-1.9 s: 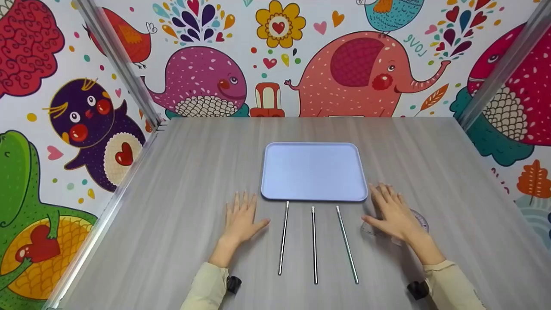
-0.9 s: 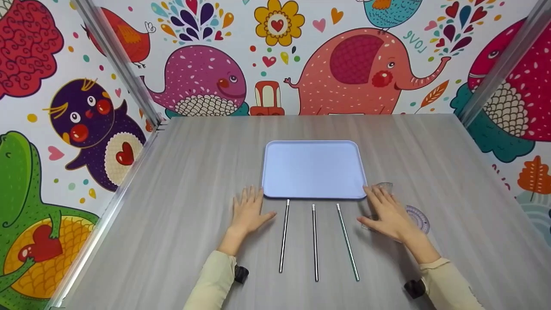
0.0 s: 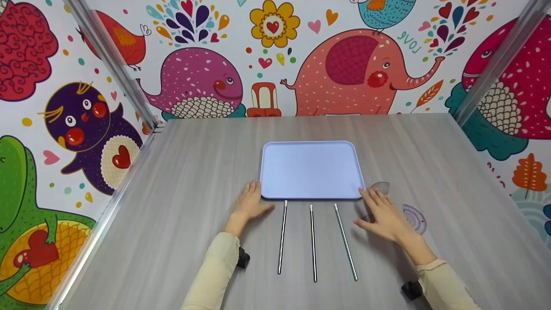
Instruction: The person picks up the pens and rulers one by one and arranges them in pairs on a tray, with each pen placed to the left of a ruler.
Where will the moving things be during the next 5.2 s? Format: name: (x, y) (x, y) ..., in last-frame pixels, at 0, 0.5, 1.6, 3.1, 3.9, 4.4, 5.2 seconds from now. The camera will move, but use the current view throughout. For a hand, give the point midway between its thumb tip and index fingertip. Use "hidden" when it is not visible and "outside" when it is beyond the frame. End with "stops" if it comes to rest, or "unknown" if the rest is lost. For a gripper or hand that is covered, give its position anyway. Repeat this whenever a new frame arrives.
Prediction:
dark metallic pen: (282, 237) (282, 237) (282, 237) (284, 236) (289, 240) (292, 235) (297, 214)
right hand: (357, 208) (353, 209) (312, 225) (280, 250) (292, 255) (293, 247) (296, 225)

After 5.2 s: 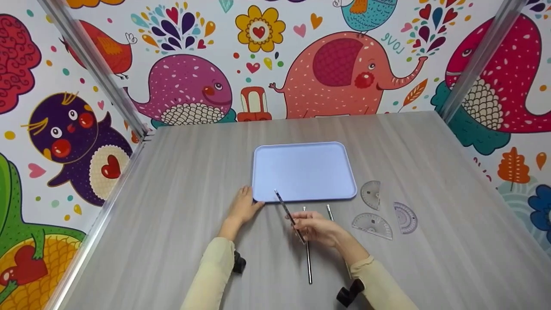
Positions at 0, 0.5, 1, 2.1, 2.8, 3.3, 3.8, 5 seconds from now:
dark metallic pen: (290, 217) (288, 196) (280, 193) (268, 185) (264, 174) stops
right hand: (290, 227) (287, 208) (279, 204) (267, 196) (263, 187) (265, 187) (266, 190) (265, 181)

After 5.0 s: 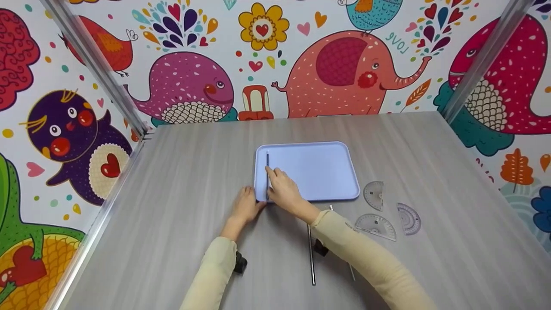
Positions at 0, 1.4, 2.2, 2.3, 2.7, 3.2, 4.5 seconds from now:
right hand: (267, 181) (301, 211) (341, 231) (345, 234) (356, 238) (366, 232) (375, 236)

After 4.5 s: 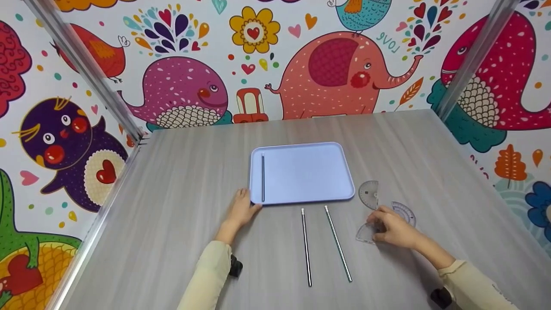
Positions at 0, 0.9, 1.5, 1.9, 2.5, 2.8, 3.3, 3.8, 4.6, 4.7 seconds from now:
large clear protractor: (372, 233) (364, 253) (358, 244) (351, 237) (340, 219) (330, 208) (317, 188) (306, 181) (295, 179) (292, 180)
right hand: (371, 235) (365, 242) (356, 234) (350, 226) (337, 209) (332, 199) (321, 183) (312, 176) (300, 174) (296, 174)

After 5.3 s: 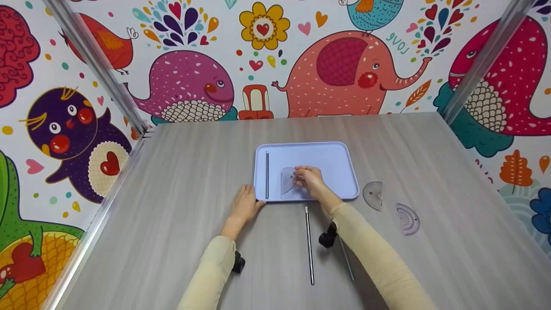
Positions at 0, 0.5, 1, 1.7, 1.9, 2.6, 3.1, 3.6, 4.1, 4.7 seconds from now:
large clear protractor: (289, 180) (283, 171) (283, 172) (281, 169) (280, 172) stops
right hand: (294, 175) (289, 166) (288, 167) (285, 164) (285, 167) (288, 170) (285, 167) (279, 182) (281, 201) (288, 222)

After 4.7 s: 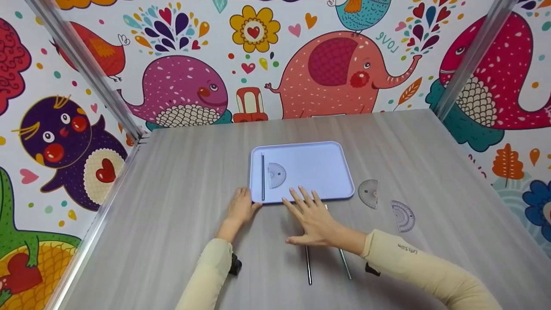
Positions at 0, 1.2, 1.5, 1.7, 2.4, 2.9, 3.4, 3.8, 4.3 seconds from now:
right hand: (284, 223) (289, 249) (292, 249) (295, 248) (303, 261) (310, 260) (316, 253) stops

